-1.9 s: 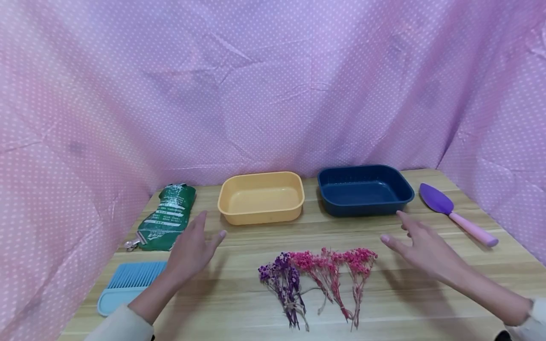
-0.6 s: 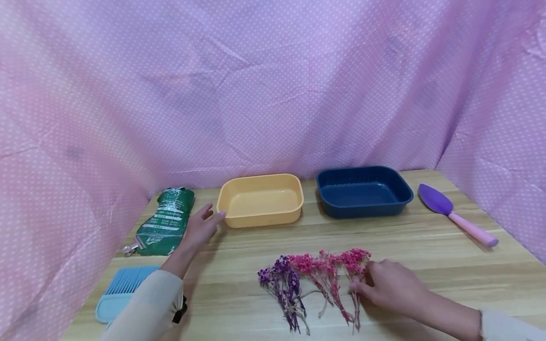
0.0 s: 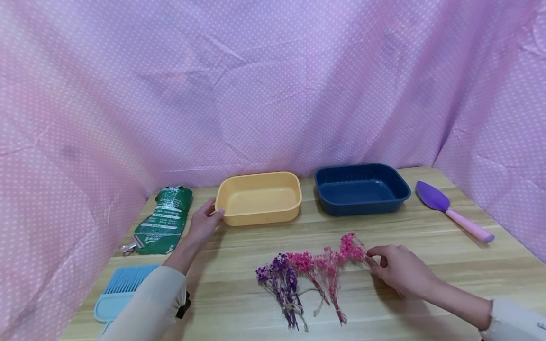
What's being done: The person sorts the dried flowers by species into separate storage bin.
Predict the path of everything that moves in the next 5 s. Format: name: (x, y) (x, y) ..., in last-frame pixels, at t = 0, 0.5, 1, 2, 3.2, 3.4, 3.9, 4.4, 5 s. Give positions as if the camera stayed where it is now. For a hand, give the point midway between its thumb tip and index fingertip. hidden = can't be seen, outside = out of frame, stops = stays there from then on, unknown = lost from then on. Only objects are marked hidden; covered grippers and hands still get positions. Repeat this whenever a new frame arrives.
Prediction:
pink dried flower bunch: (357, 254) (356, 235) (335, 217) (280, 168) (262, 201) stops
pale pink dried flower bunch: (331, 277) (331, 277) (331, 277) (331, 277) (331, 277) (331, 277) (331, 277) (331, 277) (349, 266)
right hand: (367, 268) (365, 245) (344, 227) (284, 176) (272, 178) (278, 176) (330, 209) (355, 254) (344, 274)

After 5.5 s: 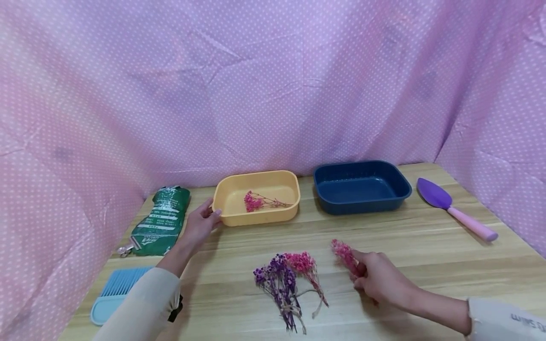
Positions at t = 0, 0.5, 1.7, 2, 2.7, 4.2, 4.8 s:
pale pink dried flower bunch: (348, 259) (344, 245) (279, 172) (271, 167) (272, 182) (266, 194) (266, 194)
right hand: (352, 270) (349, 257) (282, 179) (272, 174) (274, 187) (328, 232) (320, 279)

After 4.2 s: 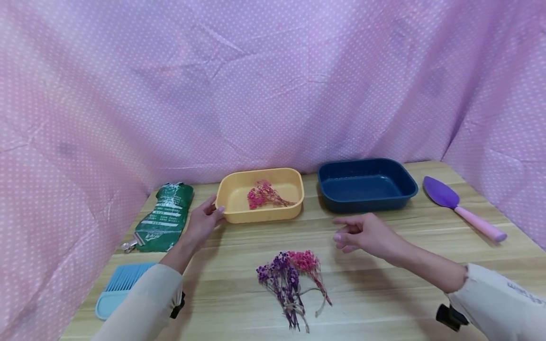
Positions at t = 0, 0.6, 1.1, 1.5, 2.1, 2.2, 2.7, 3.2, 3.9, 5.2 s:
bright pink dried flower bunch: (311, 268) (311, 268) (305, 267) (302, 265) (305, 263) (306, 261) (314, 271) (313, 257) (316, 231) (271, 170)
right hand: (332, 232) (324, 278) (314, 300) (313, 295) (323, 279) (326, 278) (332, 275) (333, 272) (328, 247) (280, 183)

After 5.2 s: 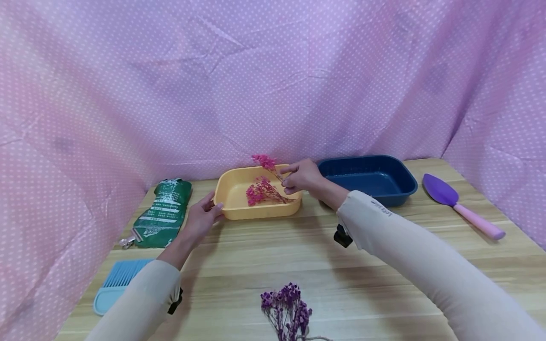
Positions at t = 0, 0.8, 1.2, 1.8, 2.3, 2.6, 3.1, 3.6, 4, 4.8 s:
bright pink dried flower bunch: (270, 167) (263, 193) stops
left hand: (213, 198) (213, 198) (213, 198) (203, 201) (216, 219) (223, 231) (231, 257) (245, 289) (259, 304) (267, 311)
right hand: (279, 180) (281, 175) (293, 172) (320, 174) (352, 175) (375, 174) (407, 177) (410, 185) stops

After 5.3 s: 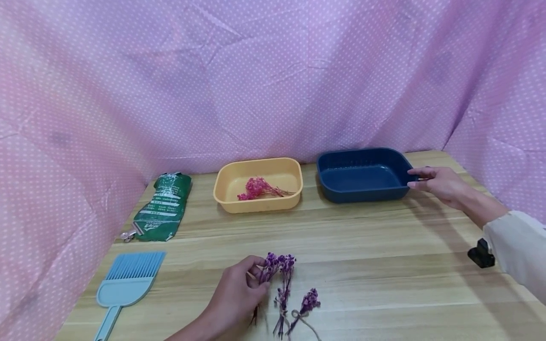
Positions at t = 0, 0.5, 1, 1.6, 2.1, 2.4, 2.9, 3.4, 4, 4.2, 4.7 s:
purple dried flower bunch: (266, 273) (268, 271) (268, 264) (282, 232) (292, 210) (299, 195) (316, 177) (330, 164) (334, 180) stops
left hand: (266, 280) (263, 278) (263, 272) (280, 237) (286, 211) (296, 197) (317, 182) (335, 168) (341, 164) (340, 164) (301, 206)

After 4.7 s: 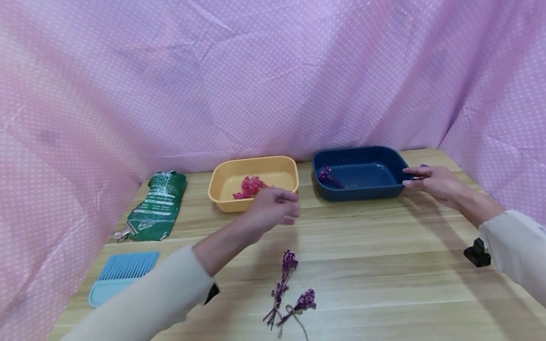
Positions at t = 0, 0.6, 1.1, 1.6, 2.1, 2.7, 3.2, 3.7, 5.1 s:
purple dried flower bunch with twine: (285, 278) (285, 278) (283, 278) (275, 270) (270, 254) (282, 234) (301, 204) (318, 181) (343, 171)
left hand: (297, 205) (262, 260) (277, 285) (269, 285) (270, 266) (284, 243) (304, 209) (321, 187) (331, 170)

